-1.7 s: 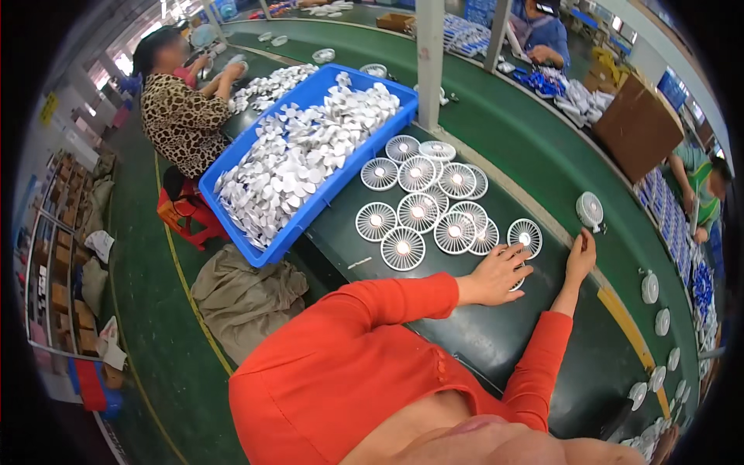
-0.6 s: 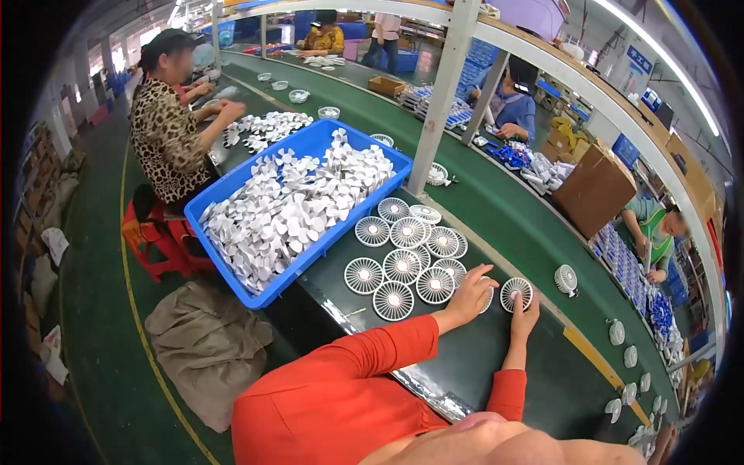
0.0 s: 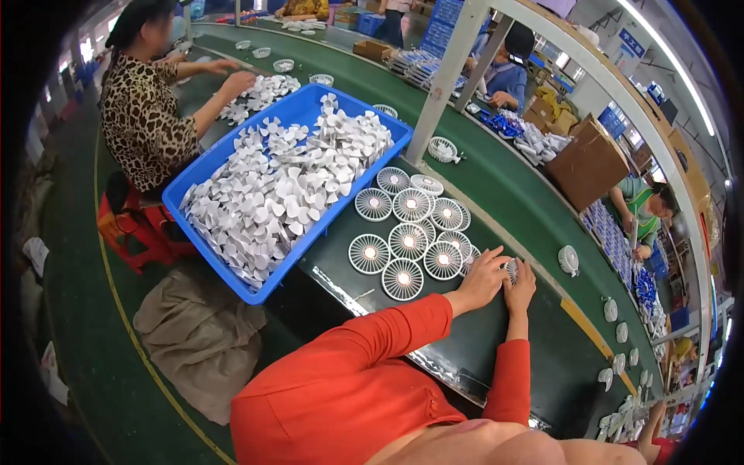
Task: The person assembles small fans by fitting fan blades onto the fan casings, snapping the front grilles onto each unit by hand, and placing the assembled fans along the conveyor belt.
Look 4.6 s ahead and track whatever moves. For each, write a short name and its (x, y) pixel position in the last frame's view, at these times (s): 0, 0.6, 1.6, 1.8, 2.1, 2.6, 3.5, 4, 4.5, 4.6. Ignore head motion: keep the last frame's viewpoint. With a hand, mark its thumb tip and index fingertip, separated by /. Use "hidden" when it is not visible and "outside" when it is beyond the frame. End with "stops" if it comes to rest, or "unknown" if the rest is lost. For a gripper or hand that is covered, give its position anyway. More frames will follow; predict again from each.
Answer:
white fan casing with blade: (442, 150) (442, 150) (442, 150) (442, 150) (495, 186) (558, 225) (573, 206) (566, 242) (594, 246) (594, 246)
white fan casing with blade: (385, 113) (385, 113) (385, 113) (385, 113) (385, 113) (385, 113) (385, 113) (385, 113) (471, 177) (473, 174)
white round fan grille: (511, 272) (522, 259) (531, 251) (532, 247) (538, 247) (566, 231) (551, 219) (565, 242) (595, 245) (595, 245)
left hand: (497, 279)/(503, 277) (495, 286)/(501, 284) (503, 207)/(512, 195) (480, 178)/(490, 167) (464, 175)/(467, 171) (501, 216)/(502, 213) (519, 234)/(517, 212) (478, 172)/(476, 151) (443, 168)/(439, 166) (446, 165)/(440, 164)
right hand: (502, 273)/(516, 259) (510, 263)/(527, 248) (500, 257)/(513, 244) (496, 254)/(510, 242) (498, 255)/(511, 242) (505, 243)/(528, 224) (524, 238)/(517, 223) (534, 254)/(548, 247) (476, 277)/(481, 254) (484, 270)/(485, 252)

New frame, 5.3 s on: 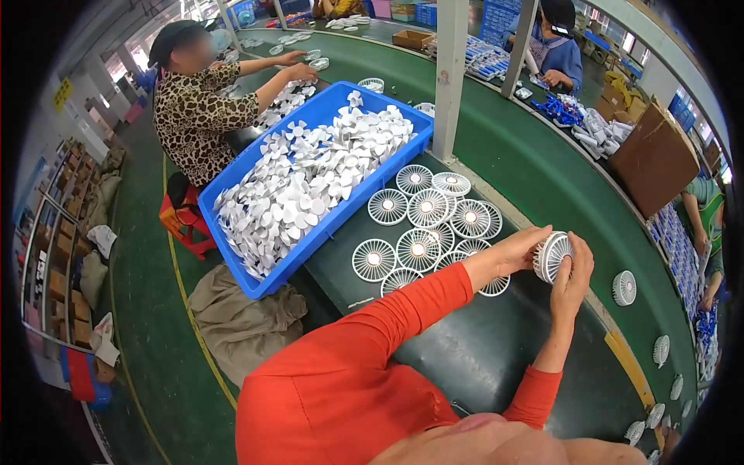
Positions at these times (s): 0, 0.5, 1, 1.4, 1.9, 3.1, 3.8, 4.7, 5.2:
white fan casing with blade: (544, 257) (537, 257) (556, 249) (566, 253) (634, 337) stops
white fan casing with blade: (425, 110) (425, 110) (425, 110) (425, 110) (425, 110) (512, 186) (556, 252) (572, 255) (550, 242)
white round fan grille: (559, 257) (548, 257) (564, 252) (573, 255) (637, 336) stops
white round fan grille: (473, 251) (473, 251) (473, 251) (473, 251) (473, 251) (548, 258) (549, 254) (576, 259) (557, 249)
left hand: (546, 226)/(555, 238) (544, 224)/(553, 235) (552, 240)/(554, 225) (549, 237)/(545, 210) (498, 159)/(494, 139) (501, 175)/(493, 165) (538, 222)/(554, 232) (559, 262)/(568, 240) (550, 244)/(546, 225)
right hand: (567, 259)/(571, 237) (538, 263)/(561, 229) (558, 269)/(566, 235) (579, 250)/(580, 241) (476, 293)/(489, 252) (558, 252)/(558, 248) (531, 264)/(550, 253) (573, 261)/(557, 243) (552, 262)/(557, 238)

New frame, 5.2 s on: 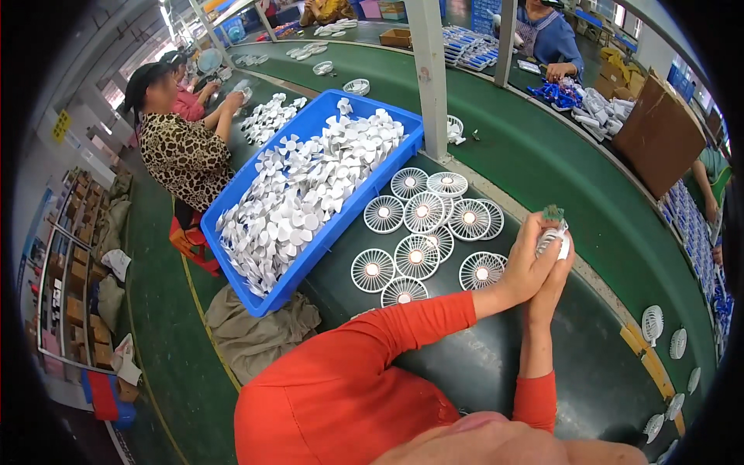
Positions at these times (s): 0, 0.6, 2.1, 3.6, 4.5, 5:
white fan casing with blade: (550, 242) (609, 256) hidden hidden hidden hidden
white fan casing with blade: (453, 129) (453, 129) (591, 265) (673, 317) stops
white round fan grille: (563, 244) (611, 255) hidden hidden hidden hidden
white round fan grille: (481, 273) (481, 273) (605, 281) (674, 315) stops
left hand: (554, 240)/(550, 219) (546, 209)/(546, 177) (530, 187)/(547, 197) (554, 282)/(562, 264) (554, 283)/(560, 271) (553, 282)/(559, 270)
right hand: (558, 258)/(564, 231) (594, 256)/(616, 245) (526, 260)/(563, 225) (583, 258)/(598, 250) (586, 257)/(591, 259) (585, 257)/(590, 258)

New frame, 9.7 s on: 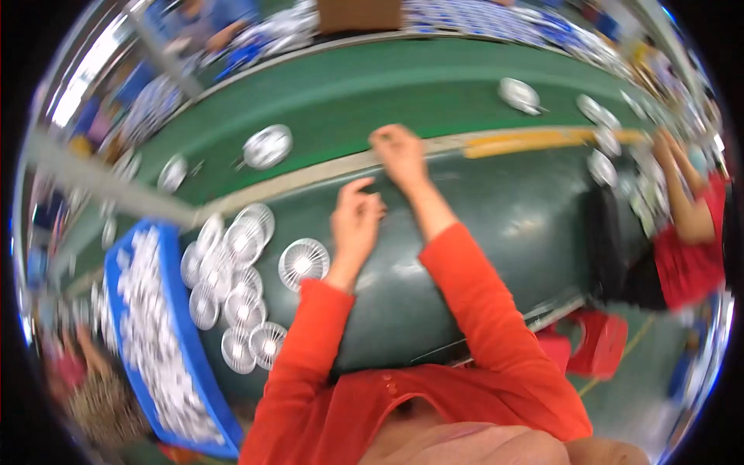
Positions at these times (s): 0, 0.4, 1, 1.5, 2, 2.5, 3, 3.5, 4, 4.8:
white fan casing with blade: (267, 146) (267, 146) (267, 146) (267, 146) (308, 133) (318, 159) (314, 208) (229, 207) (234, 191) (221, 209)
left hand: (366, 198)/(362, 184) (369, 201)/(364, 186) (361, 200)/(357, 184) (337, 189)/(328, 175) (295, 133)/(288, 137) (300, 153)/(308, 150) (272, 211)/(298, 186) (213, 205)/(228, 174) (216, 192)/(234, 163) (197, 204)/(216, 178)
right hand: (368, 140)/(370, 138) (367, 147)/(371, 141) (361, 145)/(370, 139) (359, 146)/(367, 138) (357, 143)/(365, 138) (362, 145)/(367, 140) (380, 138)/(382, 133) (255, 158)/(248, 131) (313, 167)/(309, 154) (314, 280)/(283, 238)

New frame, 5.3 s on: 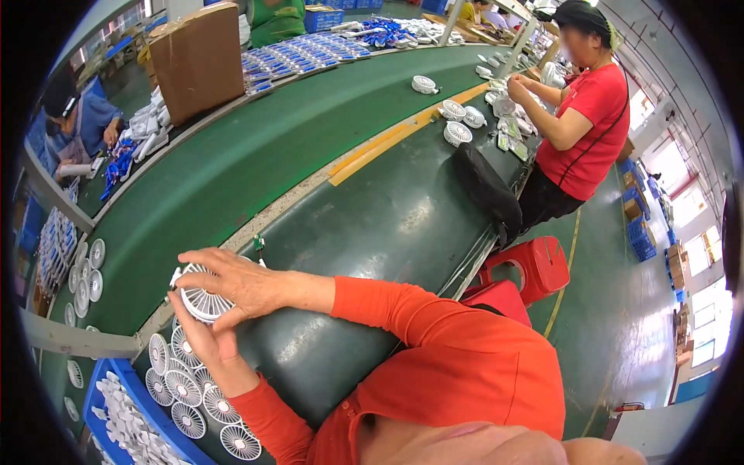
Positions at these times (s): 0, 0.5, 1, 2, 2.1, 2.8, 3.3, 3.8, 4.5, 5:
white fan casing with blade: (203, 294) (190, 291) (298, 180) stops
white fan casing with blade: (131, 271) (131, 271) (258, 273) (155, 285) (154, 289) (178, 284) (206, 283) (218, 272) (284, 150) (290, 142)
white round fan grille: (207, 292) (195, 288) (299, 175) stops
white round fan grille: (258, 424) (258, 424) (258, 424) hidden hidden (207, 266) (205, 286) (226, 275) (283, 146) (291, 138)
left hand: (170, 294)/(184, 270) (190, 297)/(179, 283) (236, 287)/(226, 280) (137, 329)/(127, 310) (134, 334)/(124, 315) (146, 310)/(143, 288) (183, 298)/(177, 277) (215, 276)/(188, 267) (256, 279)/(247, 266) (193, 252)/(174, 245)
right hand: (218, 333)/(182, 283) (200, 294)/(184, 272) (235, 207)/(228, 200) (289, 414)/(256, 424) (294, 411)/(259, 423) (234, 298)/(192, 252) (220, 320)/(183, 263) (216, 269)/(203, 252) (281, 173)/(286, 138) (285, 164)/(285, 160)

